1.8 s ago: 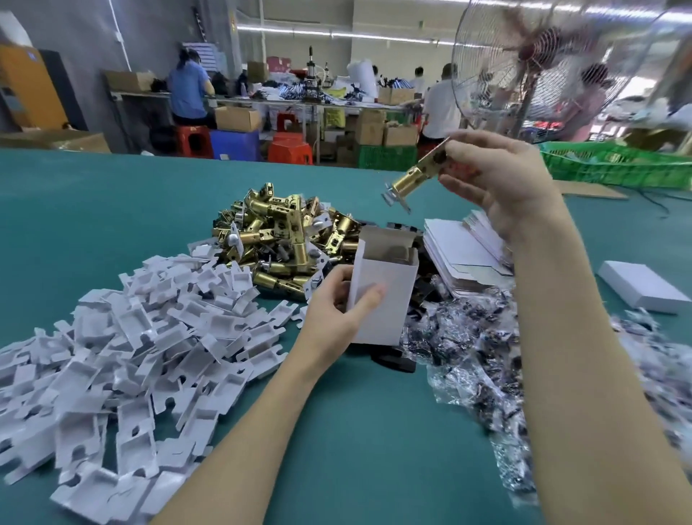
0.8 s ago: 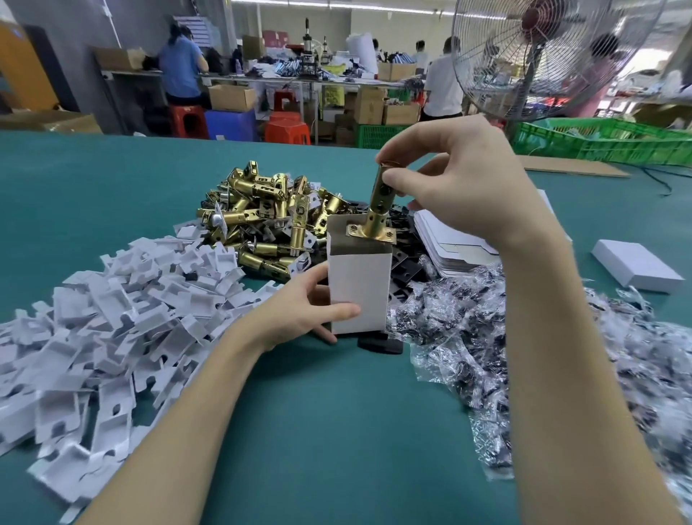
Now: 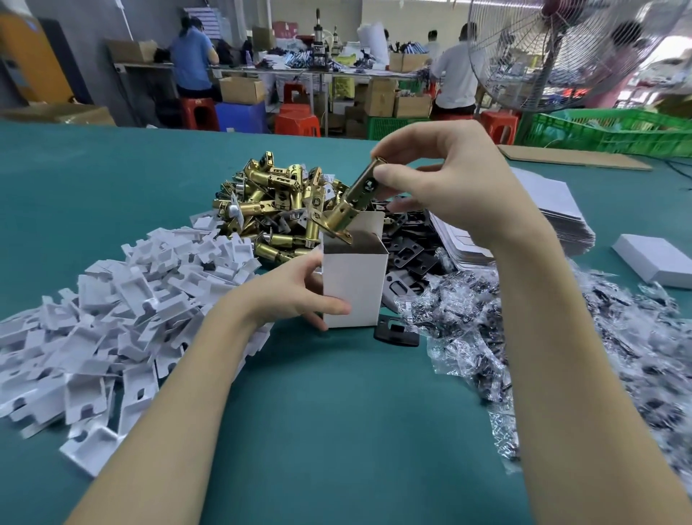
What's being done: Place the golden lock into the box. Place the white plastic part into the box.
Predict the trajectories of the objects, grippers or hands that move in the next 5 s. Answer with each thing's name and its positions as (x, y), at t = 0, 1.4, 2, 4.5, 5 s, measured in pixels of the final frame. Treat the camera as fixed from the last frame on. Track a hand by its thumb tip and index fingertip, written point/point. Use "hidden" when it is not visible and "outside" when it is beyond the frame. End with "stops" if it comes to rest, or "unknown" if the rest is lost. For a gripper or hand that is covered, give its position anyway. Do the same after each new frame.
left hand: (344, 310)/(349, 272) (352, 315)/(359, 277) (356, 310)/(362, 279) unknown
right hand: (384, 172)/(377, 161) (359, 235)/(387, 225) (403, 330)/(397, 313) (276, 295)/(272, 295) (273, 298)/(268, 292)

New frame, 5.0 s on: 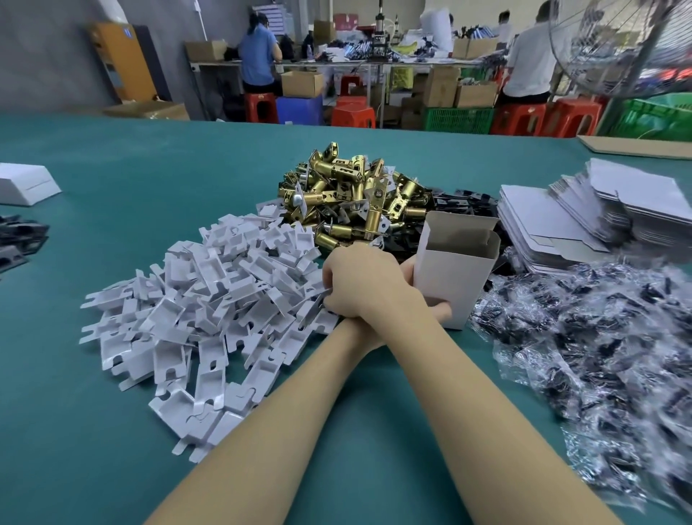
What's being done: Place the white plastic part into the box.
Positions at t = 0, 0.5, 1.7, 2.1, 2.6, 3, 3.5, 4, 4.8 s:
white cardboard box: hidden (442, 291) (450, 286) (444, 278) (442, 281) (444, 287) (444, 281) (444, 270) (444, 272)
white plastic part: hidden (349, 186) (470, 247) (441, 239) hidden hidden hidden hidden hidden
right hand: (332, 287)/(327, 280) (342, 185)/(352, 193) (484, 234)/(489, 232) (453, 225)/(451, 222) (444, 230)/(419, 231) (469, 249)/(427, 255) (488, 225)/(435, 243) (494, 272)/(473, 248) (487, 264)/(481, 242)

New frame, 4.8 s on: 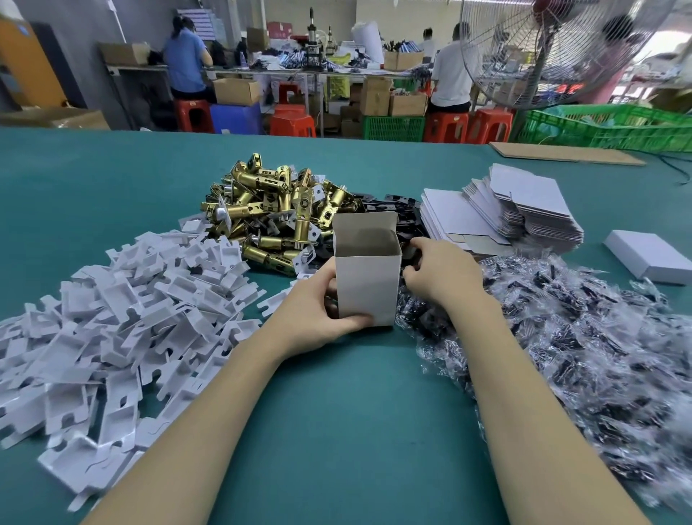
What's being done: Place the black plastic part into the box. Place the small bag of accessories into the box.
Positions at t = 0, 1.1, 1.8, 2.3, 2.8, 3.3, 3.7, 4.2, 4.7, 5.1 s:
black strike plate: hidden (415, 220) (419, 178) (350, 216) (351, 228) (355, 239) (358, 232) (356, 237) hidden hidden
left hand: (372, 316)/(369, 260) (375, 315)/(371, 257) (366, 309)/(356, 264) (368, 306)/(352, 260) (368, 309)/(357, 262) (368, 312)/(358, 266) (368, 305)/(362, 261) (365, 318)/(366, 276) stops
right hand: (411, 264)/(406, 244) (431, 218)/(440, 208) (432, 187)/(440, 166) (358, 210)/(364, 206) (358, 218)/(355, 215) (367, 227)/(358, 228) (370, 220)/(359, 222) (374, 234)/(362, 237) (382, 245)/(363, 253) (403, 204)/(380, 210)

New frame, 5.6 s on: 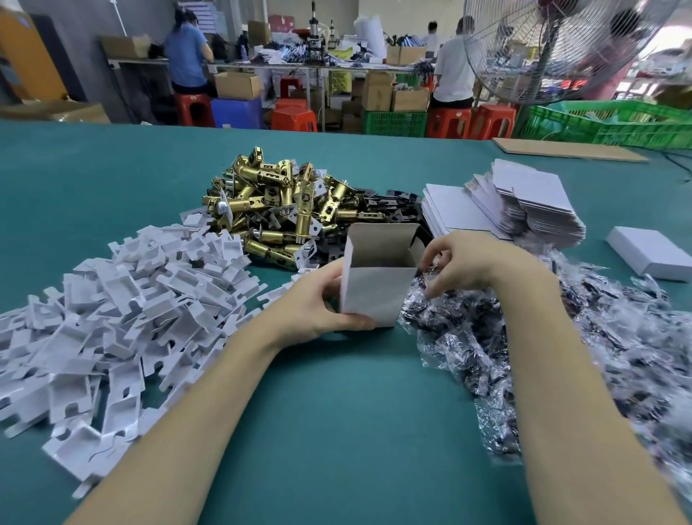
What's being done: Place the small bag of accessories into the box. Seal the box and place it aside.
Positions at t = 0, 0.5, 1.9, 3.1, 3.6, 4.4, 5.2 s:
white cardboard box: (378, 283) (378, 283) (377, 279) (361, 287) stops
small clear accessory bag: (429, 284) (439, 237) hidden hidden hidden hidden hidden
left hand: (374, 322)/(377, 264) (370, 324)/(376, 281) (370, 317)/(375, 277) (345, 250)/(351, 248) (347, 247)/(346, 233) (346, 243)/(353, 236) (345, 253)/(348, 250)
right hand: (420, 298)/(417, 273) (441, 216)/(443, 209) (410, 204)/(403, 206) (380, 245)/(351, 251) (382, 242)/(350, 249) (395, 233)/(344, 245) (389, 253)/(345, 258)

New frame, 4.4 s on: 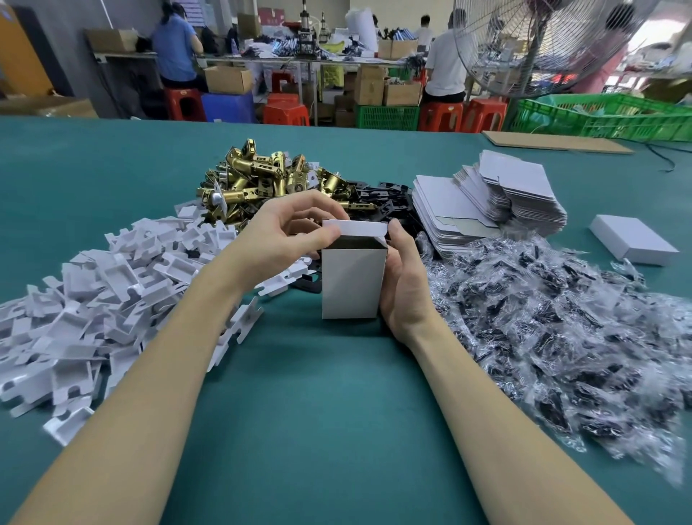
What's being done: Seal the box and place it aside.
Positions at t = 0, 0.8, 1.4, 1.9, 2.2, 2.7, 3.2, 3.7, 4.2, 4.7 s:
white cardboard box: (354, 274) (353, 275) (352, 275) (351, 272) (365, 254) (360, 228) (357, 236) (380, 234) (492, 154) (587, 161)
left hand: (338, 229)/(345, 222) (337, 239)/(340, 237) (348, 250)/(344, 238) (352, 269)/(348, 220) (352, 281)/(342, 249) (330, 225)/(325, 220) (324, 215)/(328, 225) (317, 211)/(345, 219) (384, 276)/(387, 283) (533, 269)/(525, 280)
right hand: (385, 220)/(336, 233) (380, 239)/(337, 246) (382, 221)/(357, 225) (369, 226)/(345, 235) (378, 223)/(376, 223) (390, 217)/(395, 197) (381, 223)/(387, 208) (385, 254)/(387, 208) (502, 164)/(496, 168) (581, 176)/(600, 191)

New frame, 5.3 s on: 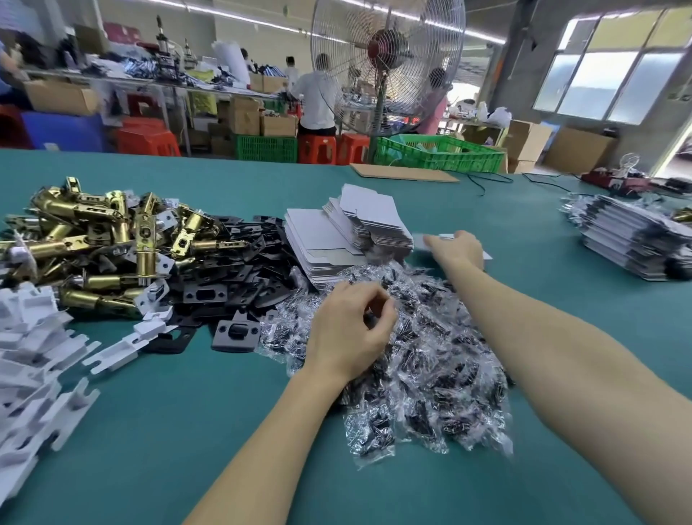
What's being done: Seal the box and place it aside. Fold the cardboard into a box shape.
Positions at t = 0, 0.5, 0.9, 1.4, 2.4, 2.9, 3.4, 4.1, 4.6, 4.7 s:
white cardboard box: (430, 242) (429, 252) (430, 246) (427, 248) (435, 256) stops
left hand: (395, 301)/(389, 314) (392, 301)/(389, 313) (392, 301)/(389, 313) (392, 300)/(388, 313) (389, 297)/(388, 313) (259, 244)/(284, 263) (249, 287)/(244, 314) (252, 294)/(248, 321) stops
right hand: (428, 235)/(446, 242) (430, 269)/(438, 254) (430, 257)/(436, 254) (427, 261)/(434, 251) (438, 200)/(441, 197) (296, 263)/(288, 271) (282, 279)/(274, 281) (345, 245)/(355, 227) (381, 231)/(386, 215) (379, 231)/(377, 213)

